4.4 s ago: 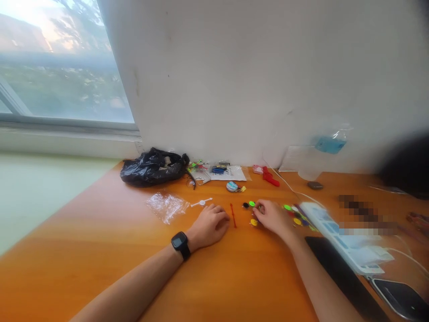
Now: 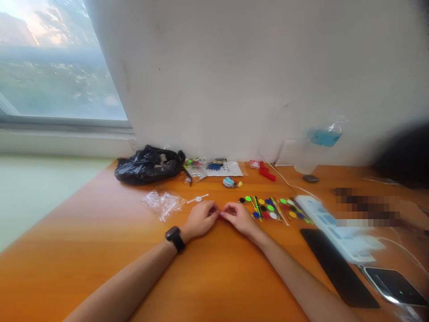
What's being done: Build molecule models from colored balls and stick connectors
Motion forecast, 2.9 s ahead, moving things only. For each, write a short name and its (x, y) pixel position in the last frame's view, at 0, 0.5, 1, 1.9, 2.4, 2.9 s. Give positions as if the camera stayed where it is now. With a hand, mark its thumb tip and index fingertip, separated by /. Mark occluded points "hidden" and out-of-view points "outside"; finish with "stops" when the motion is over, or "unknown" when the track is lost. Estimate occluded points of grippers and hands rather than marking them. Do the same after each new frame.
red round piece: hidden hidden hidden (226, 213) (218, 219) (218, 219)
left hand: (216, 212)/(217, 215) (216, 212)/(217, 216) (214, 215)/(218, 214) (217, 215)/(219, 216) (211, 199)/(214, 208) (202, 193)/(208, 200)
right hand: (220, 213)/(222, 215) (220, 213)/(224, 216) (219, 214)/(225, 217) (220, 215)/(225, 218) (231, 201)/(232, 204) (236, 195)/(236, 207)

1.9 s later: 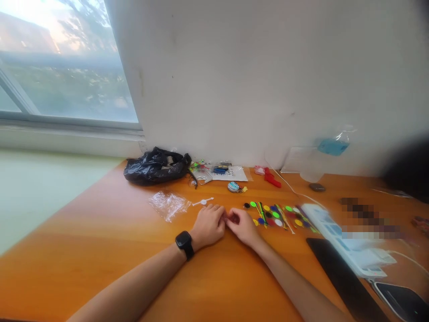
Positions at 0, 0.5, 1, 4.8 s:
red round piece: (231, 217) (211, 203) stops
left hand: (221, 219)/(224, 221) (216, 202)/(219, 212) (208, 196)/(213, 203) (221, 213)/(226, 208)
right hand: (225, 219)/(229, 222) (236, 206)/(237, 208) (242, 200)/(241, 212) unknown

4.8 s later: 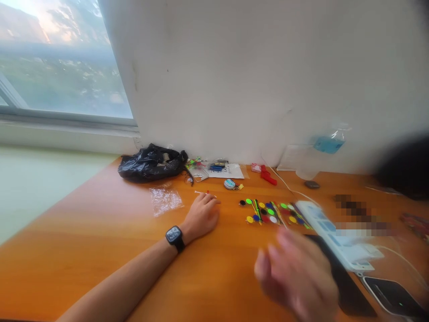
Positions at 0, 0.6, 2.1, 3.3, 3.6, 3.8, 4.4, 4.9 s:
yellow stick connector: (255, 210) (253, 206) (264, 191) (256, 191) (258, 193) (259, 192) (255, 193) (253, 193)
left hand: (217, 210)/(222, 205) (222, 218)/(222, 223) stops

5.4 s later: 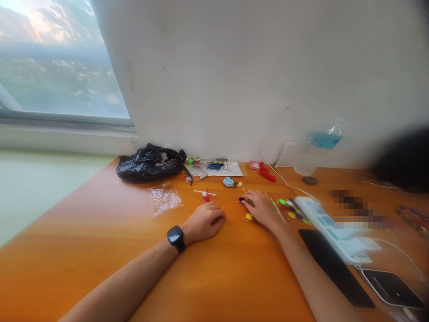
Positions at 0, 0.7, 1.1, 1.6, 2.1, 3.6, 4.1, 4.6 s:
yellow stick connector: (245, 191) hidden hidden (229, 204) (233, 204) (218, 207) (220, 209) hidden
yellow round piece: (249, 216) (249, 216) (238, 215) (226, 213) (221, 213) (220, 206) (219, 210) hidden
left hand: (222, 218)/(224, 222) (228, 224)/(232, 227) (226, 225)/(230, 215) (213, 216)/(222, 206) (222, 216)/(225, 214) (224, 211)/(221, 206) (226, 213)/(223, 209) (223, 209)/(223, 210)
right hand: (244, 200)/(241, 200) (248, 217)/(254, 216) (240, 216)/(242, 216) (228, 214)/(222, 210) (236, 202)/(230, 199) (225, 210)/(224, 214) stops

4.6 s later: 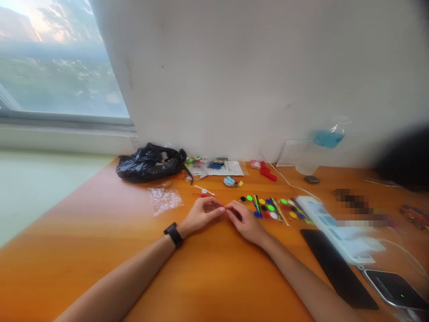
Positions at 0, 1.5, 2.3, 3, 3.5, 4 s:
yellow stick connector: hidden (217, 204) (221, 209) (225, 216) (216, 203) (212, 201)
yellow round piece: hidden (219, 205) (221, 208) (224, 217) hidden hidden
left hand: (224, 208)/(224, 209) (222, 203)/(220, 204) (223, 205)/(220, 207) (227, 222)/(225, 218) (212, 205)/(214, 203) (211, 203)/(211, 202)
right hand: (227, 211)/(225, 214) (236, 199)/(231, 216) (235, 201)/(231, 216) (227, 209)/(232, 217) stops

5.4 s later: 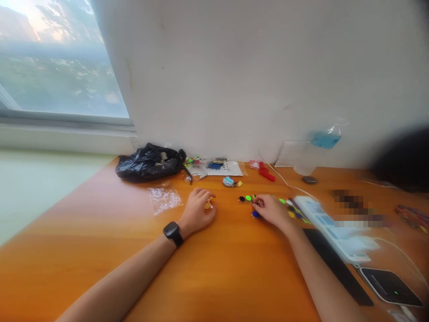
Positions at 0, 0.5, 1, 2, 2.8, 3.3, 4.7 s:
yellow stick connector: (210, 202) (206, 206) (206, 206) (206, 206) (207, 204) (202, 197) (202, 197)
blue stick connector: (255, 202) (255, 202) (253, 198) (237, 218) (235, 220) hidden (228, 216)
blue round piece: (255, 214) (255, 214) (255, 214) (255, 213) (239, 208) (228, 210) (222, 215)
left hand: (214, 206)/(217, 201) (238, 276)/(253, 244) (237, 252)/(243, 243) (235, 242)/(229, 243) (220, 226)/(216, 227) (215, 204)/(213, 211) (229, 221)/(226, 216)
right hand: (255, 205)/(255, 206) (255, 204)/(255, 206) (254, 197)/(255, 200) (255, 213)/(262, 214) (239, 211)/(242, 211) (231, 215)/(227, 210) (238, 214)/(238, 216)

